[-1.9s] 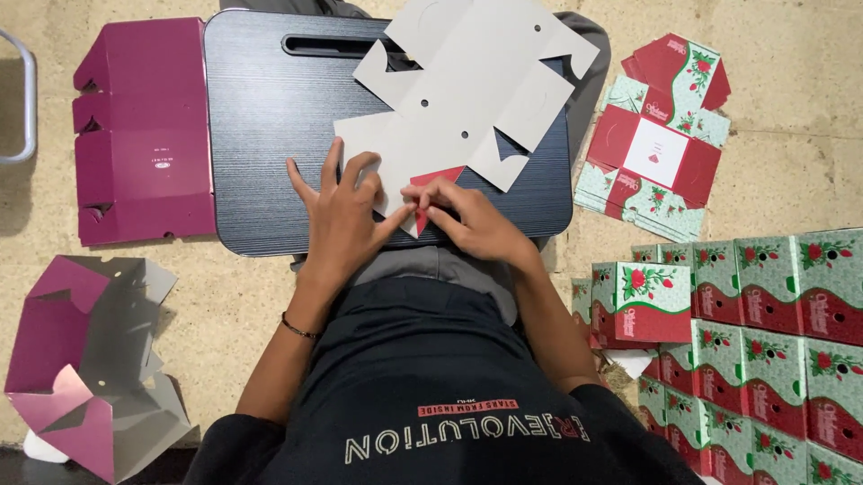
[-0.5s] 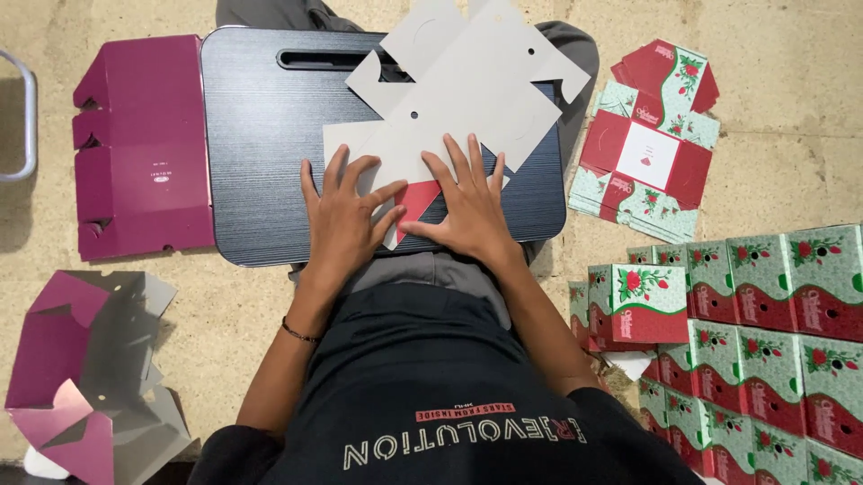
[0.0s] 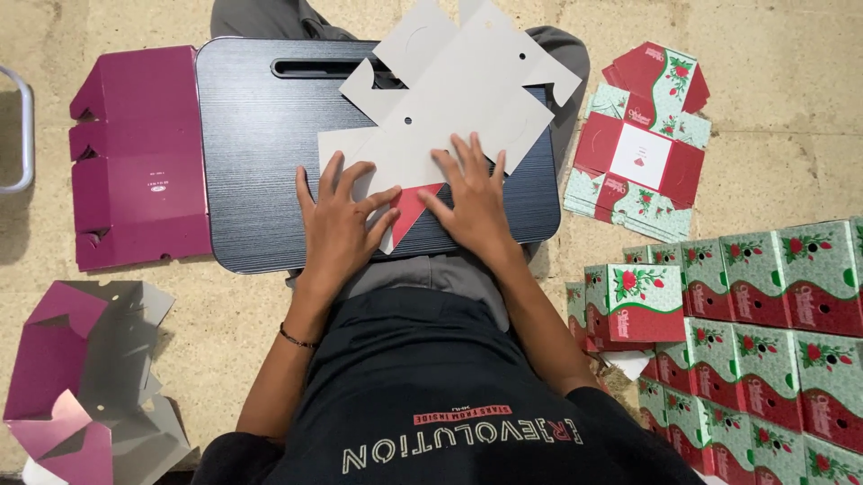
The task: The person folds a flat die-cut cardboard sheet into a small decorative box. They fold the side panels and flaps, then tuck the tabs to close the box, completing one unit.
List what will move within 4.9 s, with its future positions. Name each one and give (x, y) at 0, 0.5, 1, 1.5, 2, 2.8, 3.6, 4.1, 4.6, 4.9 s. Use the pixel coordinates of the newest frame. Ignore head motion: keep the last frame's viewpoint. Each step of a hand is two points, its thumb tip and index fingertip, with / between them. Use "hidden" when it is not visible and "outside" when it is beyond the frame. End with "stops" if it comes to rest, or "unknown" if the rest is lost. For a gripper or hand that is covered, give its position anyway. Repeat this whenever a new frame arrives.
red and green floral die-cut box sheet with grey inside: (444, 124) (442, 123) (443, 123) (442, 127) (436, 132) (434, 133) (430, 138) (430, 138) (431, 138) (420, 133)
left hand: (397, 210)/(398, 195) (394, 211)/(398, 196) (394, 212)/(397, 196) (394, 208)/(390, 204) (410, 199)/(410, 180) (397, 209)/(399, 203) (395, 220)/(425, 185) (403, 213)/(426, 184) (397, 217)/(423, 189) (404, 208)/(425, 166)
right hand: (414, 195)/(432, 152) (429, 186)/(447, 142) (389, 229)/(403, 171) (398, 222)/(418, 165) (449, 181)/(474, 153) (436, 175)/(455, 159) (449, 164)/(459, 141) (427, 186)/(454, 139) (424, 190)/(451, 141) (423, 179)/(425, 134)

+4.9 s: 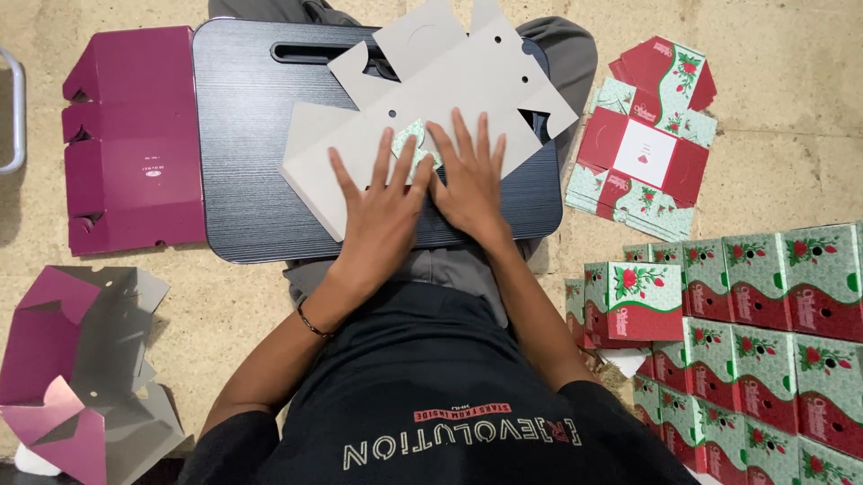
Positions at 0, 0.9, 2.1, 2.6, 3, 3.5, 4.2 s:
red and green floral die-cut box sheet with grey inside: (423, 121) (398, 133) (393, 135) (392, 134) (392, 134) (391, 135) (374, 138)
left hand: (406, 199)/(428, 156) (408, 196)/(412, 174) (420, 204)/(420, 159) (420, 203)/(420, 161) (421, 205)/(420, 160) (420, 203)/(418, 160) (425, 197)/(413, 161)
right hand: (425, 169)/(428, 123) (479, 147)/(494, 111) (392, 234)/(421, 171) (424, 188)/(461, 145) (409, 214)/(432, 167) (416, 213)/(442, 158) (419, 207)/(444, 154)

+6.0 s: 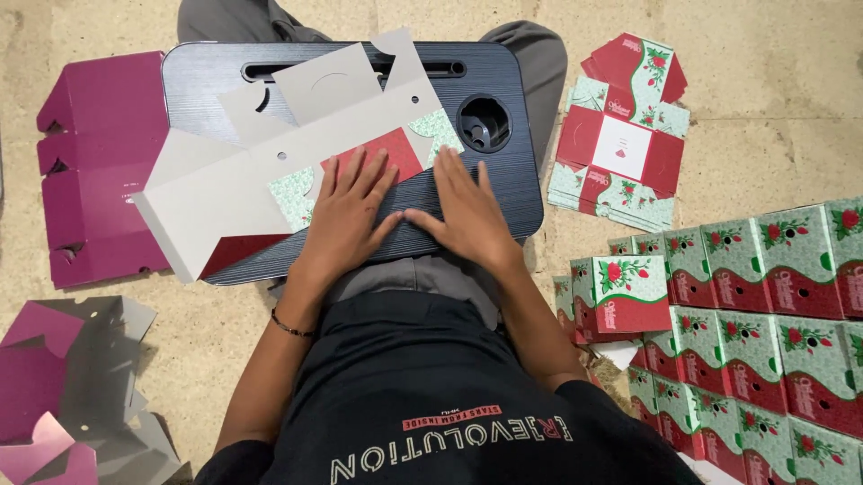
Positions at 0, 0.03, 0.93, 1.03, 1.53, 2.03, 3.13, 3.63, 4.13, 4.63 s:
red and green floral die-cut box sheet with grey inside: (313, 164) (313, 165) (307, 164) (306, 164) (307, 163) (306, 163) (282, 96) (299, 66) (366, 88) (391, 96)
left hand: (403, 213)/(398, 167) (402, 213)/(398, 167) (402, 213)/(397, 167) (402, 213)/(397, 167) (401, 212)/(396, 168) (400, 209)/(395, 165) (366, 194)/(357, 149) (328, 172)/(315, 140) (365, 210)/(382, 195) (379, 208)/(378, 189)
right hand: (402, 215)/(435, 160) (399, 219)/(431, 163) (404, 206)/(426, 170) (412, 190)/(436, 160) (402, 203)/(427, 169) (411, 192)/(434, 164) (411, 181)/(405, 200) (339, 155)/(342, 177) (463, 164)/(467, 162) (410, 213)/(403, 207)

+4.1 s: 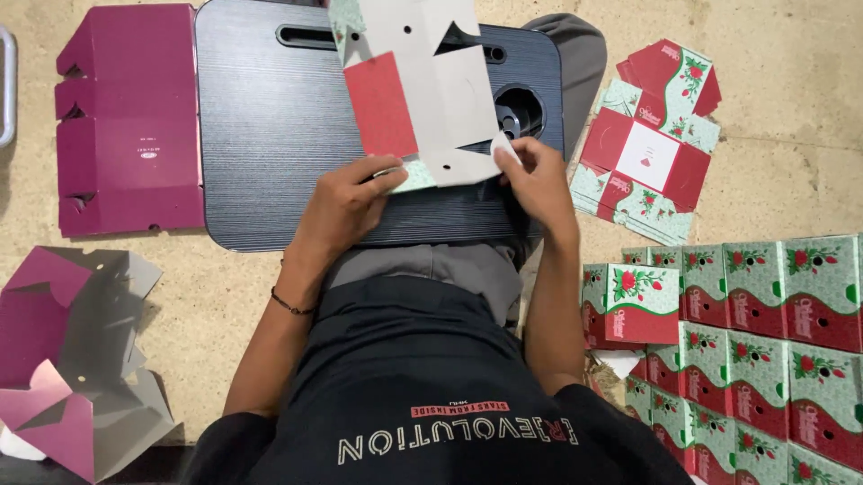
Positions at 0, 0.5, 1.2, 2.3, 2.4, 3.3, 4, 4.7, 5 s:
red and green floral die-cut box sheet with grey inside: (402, 67) (427, 79) (432, 81) (430, 79) (433, 78) (427, 81) (453, 103) stops
left hand: (388, 194)/(407, 180) (402, 193)/(402, 173) (401, 195)/(403, 190) (404, 194)/(404, 190) (405, 194)/(404, 190) (413, 199)/(410, 152) (391, 189)/(397, 148) (392, 202)/(424, 166) (393, 197)/(421, 167)
right hand: (492, 156)/(495, 154) (432, 201)/(426, 194) (429, 195)/(462, 117) (434, 187)/(456, 128) (431, 197)/(452, 132) (489, 138)/(513, 107) (430, 170)/(431, 135) (408, 222)/(430, 172) (420, 192)/(454, 147)

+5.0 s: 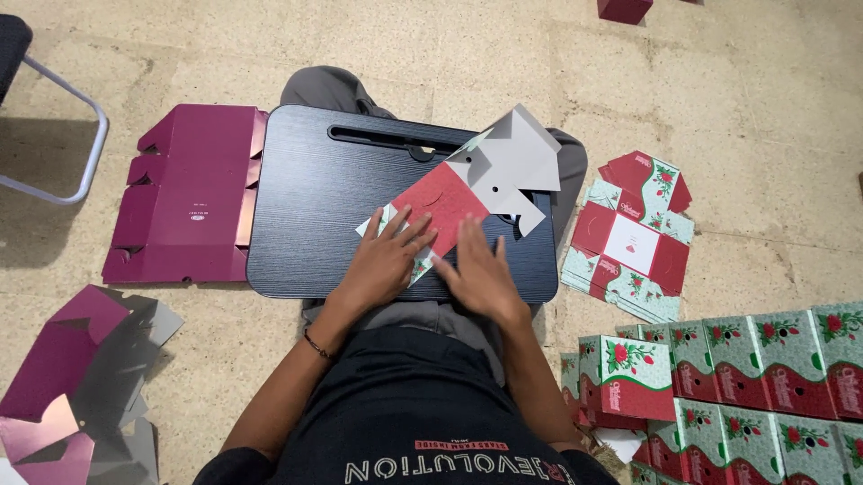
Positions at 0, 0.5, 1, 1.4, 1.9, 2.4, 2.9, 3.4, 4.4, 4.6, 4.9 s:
red and green floral die-cut box sheet with grey inside: (465, 186) (466, 187) (466, 188) (465, 188) (463, 190) (458, 198) (437, 209) (430, 214) stops
left hand: (409, 258)/(434, 235) (425, 258)/(434, 237) (426, 258)/(433, 237) (432, 271)/(434, 237) (426, 267)/(430, 238) (414, 270)/(421, 246) (430, 268)/(438, 220) (414, 245)/(424, 214) (428, 256)/(436, 234) stops
right hand: (433, 253)/(463, 221) (423, 284)/(443, 246) (431, 268)/(461, 232) (435, 256)/(465, 220) (398, 300)/(427, 259) (511, 223)/(538, 206) (458, 250)/(480, 204) (429, 265)/(450, 224) (426, 276)/(458, 237) (417, 283)/(444, 243) (440, 264)/(468, 231)

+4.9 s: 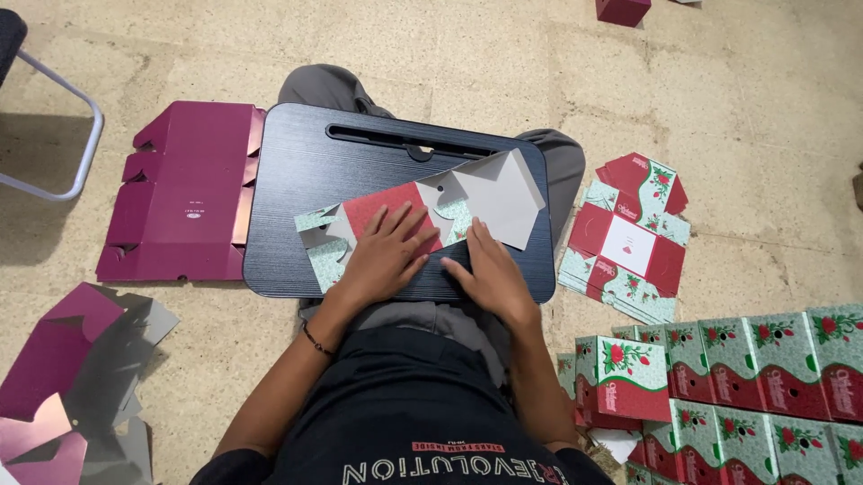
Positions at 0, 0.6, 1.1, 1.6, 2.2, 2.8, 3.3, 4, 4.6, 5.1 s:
left hand: (427, 257)/(436, 233) (427, 257)/(435, 233) (427, 257)/(435, 233) (427, 257)/(434, 234) (426, 257)/(431, 233) (448, 291)/(456, 243) (448, 277)/(448, 231) (435, 265)/(435, 235) stops
right hand: (439, 265)/(467, 231) (433, 265)/(462, 237) (422, 286)/(439, 250) (519, 243)/(528, 243) (472, 245)/(493, 203) (451, 262)/(484, 219) (460, 240)/(495, 209) (464, 241)/(496, 219) (440, 250)/(471, 225) (447, 248)/(482, 225)

